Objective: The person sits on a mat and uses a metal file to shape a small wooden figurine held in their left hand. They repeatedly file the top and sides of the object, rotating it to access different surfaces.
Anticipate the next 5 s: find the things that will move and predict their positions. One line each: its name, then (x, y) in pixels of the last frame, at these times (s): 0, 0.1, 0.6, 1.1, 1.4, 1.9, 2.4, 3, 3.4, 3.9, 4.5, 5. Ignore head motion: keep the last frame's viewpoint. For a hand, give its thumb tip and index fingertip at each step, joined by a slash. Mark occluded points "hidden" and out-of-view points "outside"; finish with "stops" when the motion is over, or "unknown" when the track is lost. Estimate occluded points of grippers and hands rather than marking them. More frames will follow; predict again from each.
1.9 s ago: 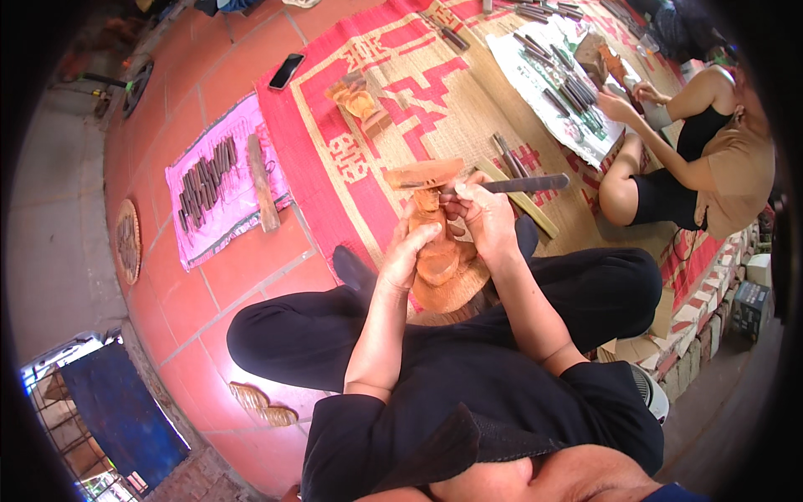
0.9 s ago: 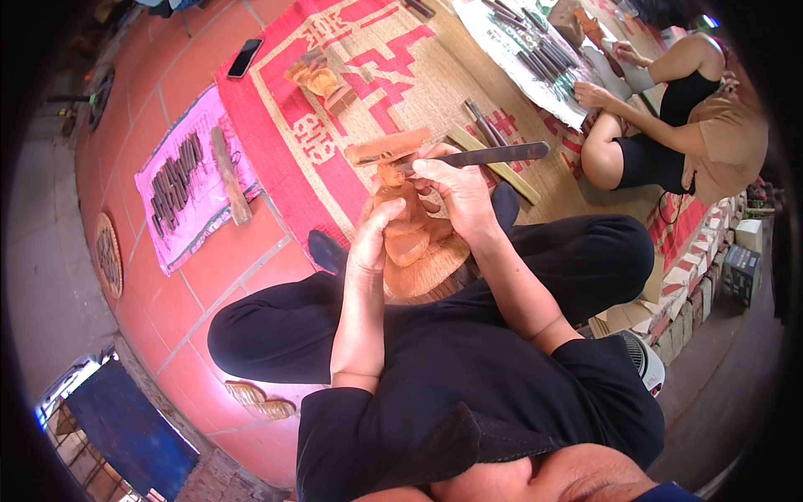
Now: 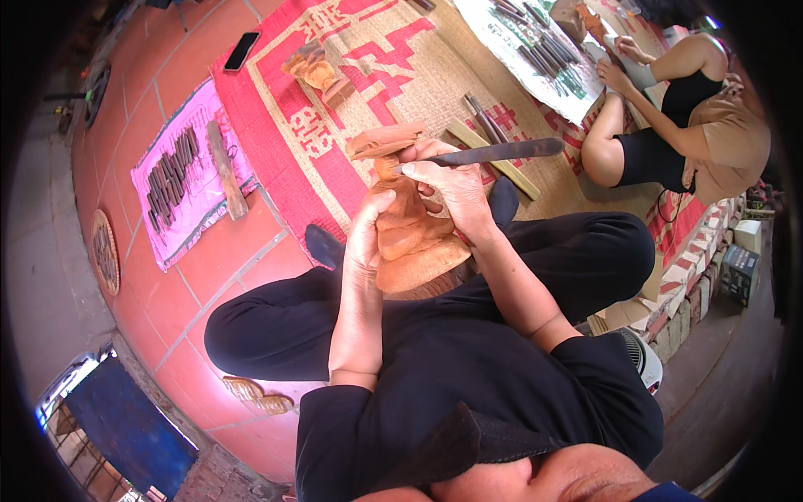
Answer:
left hand: (389, 193)/(415, 177) (391, 193)/(415, 176) (398, 193)/(408, 169) (400, 191)/(400, 164) (401, 191)/(398, 163) (402, 190)/(397, 162) (401, 189)/(401, 161) (365, 183)/(408, 171) (374, 184)/(413, 169) (381, 185)/(407, 172) (378, 185)/(406, 173) (379, 187)/(414, 176)
right hand: (414, 166)/(414, 166) (418, 163)/(419, 160) (420, 160)/(421, 158) (414, 165)/(419, 169) (416, 164)/(419, 168) (413, 166)/(416, 168) (417, 162)/(419, 165) (433, 152)/(432, 158) (431, 157)/(428, 160) (418, 164)/(419, 165) (415, 169)/(419, 166) (421, 164)/(424, 161)

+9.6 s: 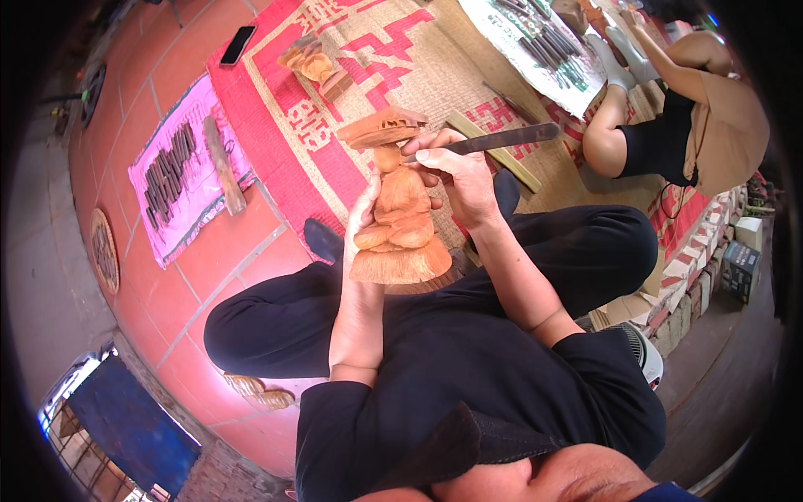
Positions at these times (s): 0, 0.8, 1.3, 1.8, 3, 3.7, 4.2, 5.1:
carved wooden figurine: (399, 198) (397, 197) (398, 197) (396, 196) (403, 201) (401, 194) (402, 194) (387, 183)
long dark metal file: (483, 143) (484, 142) (483, 142) (480, 143) (482, 150) (477, 146) (500, 131) (502, 130)
left hand: (368, 173)/(414, 163) (367, 173)/(412, 164) (368, 172)/(412, 163) (368, 171)/(410, 163) (374, 176)/(390, 165) (372, 171)/(391, 161) (406, 198)/(381, 151) (380, 187)/(403, 160)
right hand: (424, 155)/(423, 152) (417, 164)/(422, 163) (421, 162)/(424, 161) (417, 163)/(421, 162) (412, 172)/(413, 169) (413, 165)/(418, 166) (441, 145)/(446, 146) (441, 140)/(444, 140)

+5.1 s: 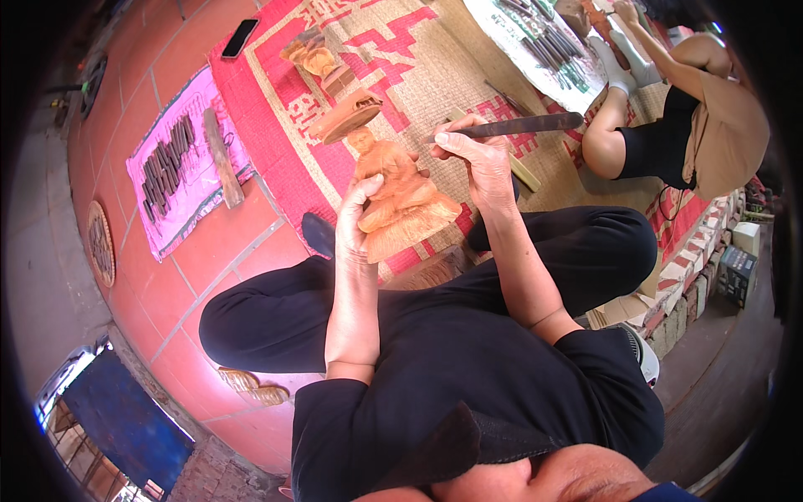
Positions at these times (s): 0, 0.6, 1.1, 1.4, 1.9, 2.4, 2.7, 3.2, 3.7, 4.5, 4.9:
carved wooden figurine: (388, 177) (393, 181) (393, 180) (393, 179) (398, 181) (400, 185) (405, 189) (403, 187) stops
long dark metal file: (504, 127) (503, 123) (503, 124) (497, 125) (481, 125) (485, 119) (488, 114) (485, 117) (487, 122) (487, 122) (485, 116)
left hand: (381, 180)/(404, 155) (384, 189)/(392, 152) (372, 176)/(389, 152) (378, 182)/(382, 150) (378, 170)/(392, 155) stops
right hand: (443, 135)/(446, 135) (437, 141)/(442, 140) (439, 138)/(442, 138) (429, 150)/(434, 145) (414, 173)/(418, 167) (422, 163)/(420, 158) (429, 155)/(431, 151) (430, 151)/(429, 150) (437, 144)/(437, 146) (422, 164)/(427, 162) (420, 161)/(424, 156)

